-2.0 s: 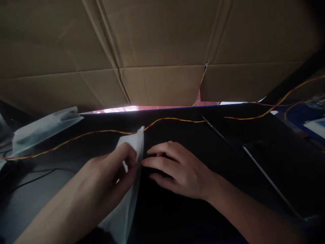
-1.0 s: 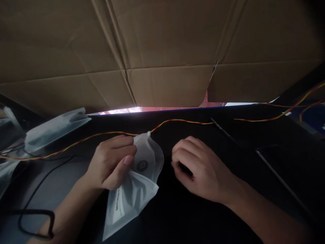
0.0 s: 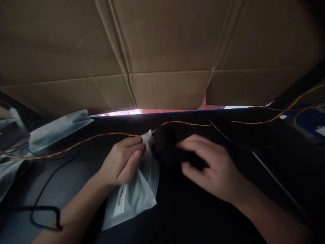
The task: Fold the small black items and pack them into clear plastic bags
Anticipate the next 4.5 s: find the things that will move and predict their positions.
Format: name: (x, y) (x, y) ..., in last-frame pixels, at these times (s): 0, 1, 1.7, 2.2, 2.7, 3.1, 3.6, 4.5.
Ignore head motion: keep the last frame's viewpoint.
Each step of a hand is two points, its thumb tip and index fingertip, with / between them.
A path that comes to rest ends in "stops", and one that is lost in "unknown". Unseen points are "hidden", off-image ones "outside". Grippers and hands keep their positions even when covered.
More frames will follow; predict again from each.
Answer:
frosted plastic zip bag: (135, 186) (136, 189) (146, 194) (158, 189) (158, 183) (160, 184) (160, 186) (164, 194)
small black cloth item: (174, 155) (160, 184) (152, 195) (156, 189) (156, 182) (157, 183) (157, 182) (160, 191)
left hand: (140, 150)/(136, 165) (160, 161)/(164, 160) (170, 221)/(177, 148) (153, 232)/(175, 155) (162, 192)/(168, 145) (153, 202)/(163, 144) (150, 204)/(165, 149) (157, 218)/(174, 153)
right hand: (183, 159)/(174, 151) (157, 210)/(151, 201) (147, 222)/(139, 198) (155, 220)/(141, 199) (165, 190)/(152, 179) (166, 188)/(155, 172) (179, 159)/(173, 165) (172, 160)/(171, 138)

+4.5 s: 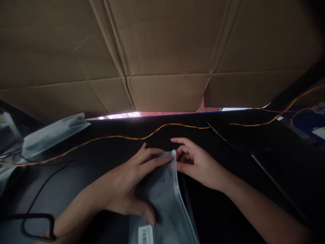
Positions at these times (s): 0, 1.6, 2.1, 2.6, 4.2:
frosted plastic zip bag: (162, 202) (130, 195) (93, 198) (41, 202) (92, 194)
small black cloth item: (158, 200) (129, 193) (93, 195) (43, 198) (97, 191)
left hand: (155, 228)/(172, 158) (129, 137)/(129, 141) unknown
right hand: (171, 166)/(169, 142) outside (166, 178)/(178, 192) (174, 162)/(177, 169) (173, 164)/(170, 144)

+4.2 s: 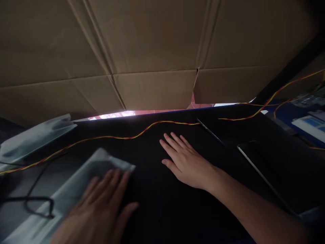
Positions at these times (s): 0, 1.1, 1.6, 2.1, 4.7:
frosted plastic zip bag: (76, 197) (140, 152) (142, 165) (149, 177) (37, 185)
small black cloth item: (81, 193) (142, 158) (140, 177) (148, 181) (167, 171)
left hand: (136, 209)/(139, 175) (146, 188)/(138, 194) unknown
right hand: (163, 161)/(160, 142) (150, 183)/(148, 188) (161, 158)/(157, 163) (170, 145)/(163, 142) (179, 140)/(182, 139)

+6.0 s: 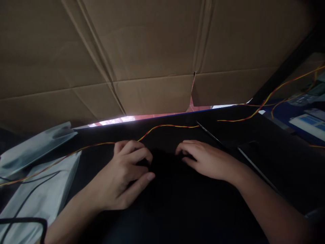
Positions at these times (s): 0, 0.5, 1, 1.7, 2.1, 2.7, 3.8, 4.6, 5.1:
small black cloth item: (165, 169) (157, 179) (151, 178) (165, 175) (165, 179) (161, 183) (168, 190) (167, 187) (159, 182)
left hand: (150, 174)/(144, 184) (139, 197)/(135, 190) (123, 242)/(121, 228) (145, 180)/(147, 186) (149, 189)/(152, 158) (157, 221)/(159, 157) (143, 241)/(161, 163) (154, 187)/(163, 162) (127, 155)/(141, 145)
right hand: (187, 158)/(179, 158) (175, 168)/(169, 159) (189, 163)/(182, 155) (181, 147)/(177, 140) (206, 167)/(182, 149) (176, 185)/(181, 182) (206, 210)/(215, 208) (187, 167)/(190, 175) (178, 149)/(173, 144)

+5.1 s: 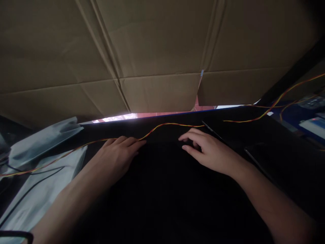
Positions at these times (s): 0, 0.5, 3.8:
small black cloth item: (165, 180) (166, 190) (134, 203)
left hand: (133, 151)/(146, 142) (133, 192)/(134, 190) (125, 191)/(134, 194)
right hand: (185, 147)/(179, 142) (199, 182)/(195, 180) unknown

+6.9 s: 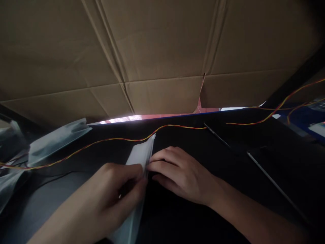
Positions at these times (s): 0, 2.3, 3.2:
frosted plastic zip bag: (134, 190) (113, 180) (137, 202)
small black cloth item: (162, 193) (162, 183) (163, 184)
left hand: (146, 182)/(137, 194) (110, 161)/(121, 165) (142, 177)/(149, 187)
right hand: (155, 174)/(148, 171) (165, 181)/(150, 172) (163, 201)/(156, 196)

